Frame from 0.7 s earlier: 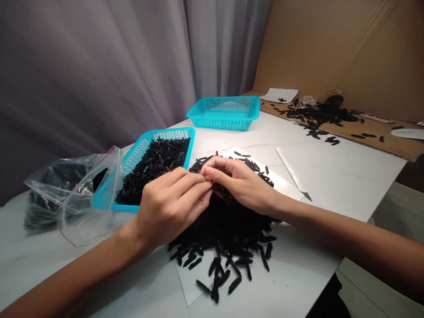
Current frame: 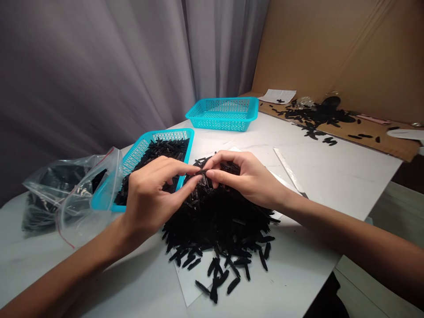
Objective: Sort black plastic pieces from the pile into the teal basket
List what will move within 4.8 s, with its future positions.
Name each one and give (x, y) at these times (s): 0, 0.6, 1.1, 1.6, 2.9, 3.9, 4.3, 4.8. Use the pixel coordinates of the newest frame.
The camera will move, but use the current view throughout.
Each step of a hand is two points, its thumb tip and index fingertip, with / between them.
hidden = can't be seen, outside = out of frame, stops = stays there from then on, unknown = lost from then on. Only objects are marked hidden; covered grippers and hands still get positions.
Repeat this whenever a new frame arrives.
black plastic piece: (202, 172) (204, 169) (188, 156) hidden hidden hidden hidden hidden
left hand: (198, 173)/(201, 173) (199, 174)/(202, 169) (180, 160)/(182, 156) (213, 186)/(208, 185) (201, 177)/(198, 169) (197, 173)/(198, 173) stops
right hand: (204, 173)/(206, 177) (204, 167)/(212, 183) (207, 159)/(213, 179) (203, 168)/(200, 172) (202, 166)/(203, 177) (205, 169)/(206, 178) (204, 169)/(208, 178) (205, 165)/(215, 183)

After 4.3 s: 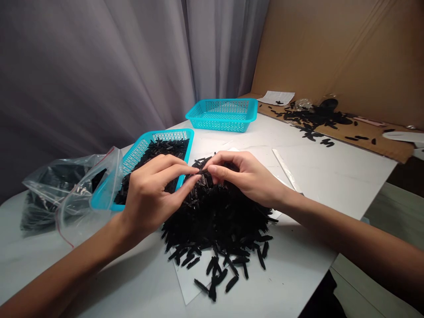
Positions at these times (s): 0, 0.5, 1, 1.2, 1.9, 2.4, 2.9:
black plastic piece: (203, 171) (205, 170) (188, 160) hidden hidden hidden hidden
left hand: (197, 173)/(198, 173) (198, 173)/(199, 174) (184, 165)/(179, 167) (186, 164)/(184, 159) (221, 218)/(225, 214) (213, 204)/(217, 206) (209, 200)/(213, 202)
right hand: (204, 169)/(207, 178) (205, 165)/(214, 182) (207, 162)/(208, 177) (210, 157)/(210, 170) (202, 170)/(204, 184) (199, 182)/(201, 197) (212, 192)/(209, 195)

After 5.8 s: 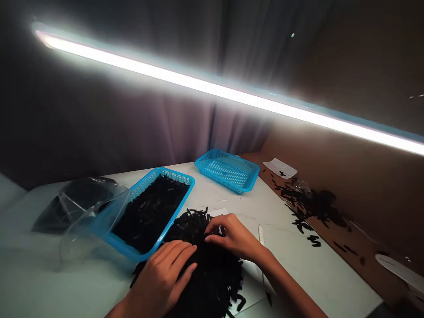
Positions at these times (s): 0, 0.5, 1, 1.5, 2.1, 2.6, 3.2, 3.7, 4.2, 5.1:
black plastic piece: hidden (206, 174) (209, 163) (208, 164) (208, 164) (208, 166) (212, 172) (209, 168) (210, 168) hidden
left hand: (191, 259)/(197, 244) (202, 177)/(205, 177) (205, 165)/(208, 165) (206, 165)/(206, 164) (206, 166)/(205, 164) (204, 167)/(203, 163) (211, 174)/(214, 168) (204, 169)/(206, 169) (207, 169)/(206, 169) (173, 154)/(170, 154)
right hand: (204, 240)/(203, 238) (208, 173)/(201, 176) (211, 162)/(207, 163) (207, 165)/(207, 166) (209, 162)/(209, 165) (213, 159)/(214, 161) (204, 180)/(215, 167) (209, 175)/(213, 167) (210, 170)/(213, 169) unknown

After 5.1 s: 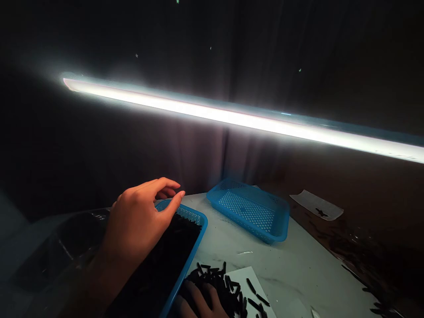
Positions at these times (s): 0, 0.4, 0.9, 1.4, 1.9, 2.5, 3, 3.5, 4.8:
handful of black plastic pieces: hidden hidden (212, 272) hidden hidden (227, 227) (236, 226) (241, 236) (241, 234)
black plastic piece: hidden hidden hidden hidden hidden hidden (209, 220) (211, 226) (213, 234)
left hand: (183, 191)/(179, 191) (200, 233)/(202, 226) (200, 279)/(210, 271) outside (189, 304)/(195, 316) (212, 237)/(213, 234) (207, 222)/(208, 218) (206, 227)/(208, 223) (211, 239)/(213, 236)

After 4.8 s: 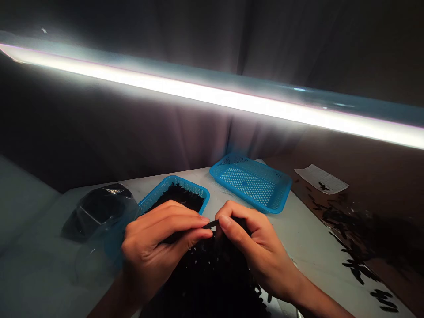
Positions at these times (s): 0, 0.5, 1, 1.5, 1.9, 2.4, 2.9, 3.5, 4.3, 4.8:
handful of black plastic pieces: (238, 226) (229, 234) (230, 233) (239, 225) (238, 233) (241, 231) (240, 230) (232, 228) (244, 232) (245, 235)
black plastic piece: (211, 224) (207, 216) hidden hidden hidden hidden hidden hidden hidden hidden
black plastic piece: hidden hidden hidden (207, 219) (209, 225) (213, 225) (214, 228) hidden hidden hidden
left hand: (209, 228)/(211, 228) (198, 211)/(200, 214) (224, 239)/(227, 229) (204, 221)/(208, 220) (205, 225)/(206, 223) (209, 228)/(210, 229) (212, 232)/(210, 231) (212, 231)/(208, 221) (207, 223)/(209, 225) (203, 224)/(205, 227)
right hand: (217, 213)/(227, 242) (213, 208)/(221, 236) (213, 201)/(218, 227) (215, 220)/(214, 217) (216, 227)/(212, 224) (218, 220)/(215, 233) (219, 215)/(218, 234) (219, 200)/(215, 221) (217, 227)/(211, 221) (218, 229)/(217, 223)

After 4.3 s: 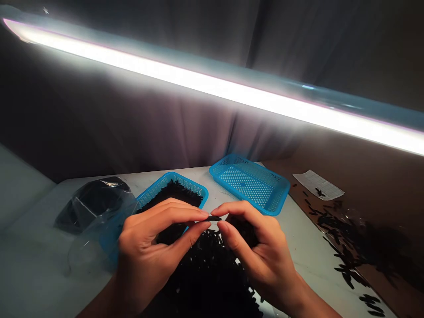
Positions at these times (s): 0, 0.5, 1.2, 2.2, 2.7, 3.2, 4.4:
handful of black plastic pieces: (243, 230) (244, 233) (246, 229) (242, 230) (232, 225) (243, 222) (246, 231)
left hand: (206, 219)/(209, 221) (203, 220)/(205, 222) (205, 217)/(208, 218) (209, 221)/(211, 226) (221, 228)/(220, 222) (206, 214)/(206, 216) (209, 220)/(210, 220)
right hand: (216, 224)/(211, 217) (217, 225)/(216, 219) (220, 215)/(216, 228) (219, 211)/(216, 237) (217, 201)/(214, 218) (220, 213)/(217, 212) (219, 222)/(217, 224)

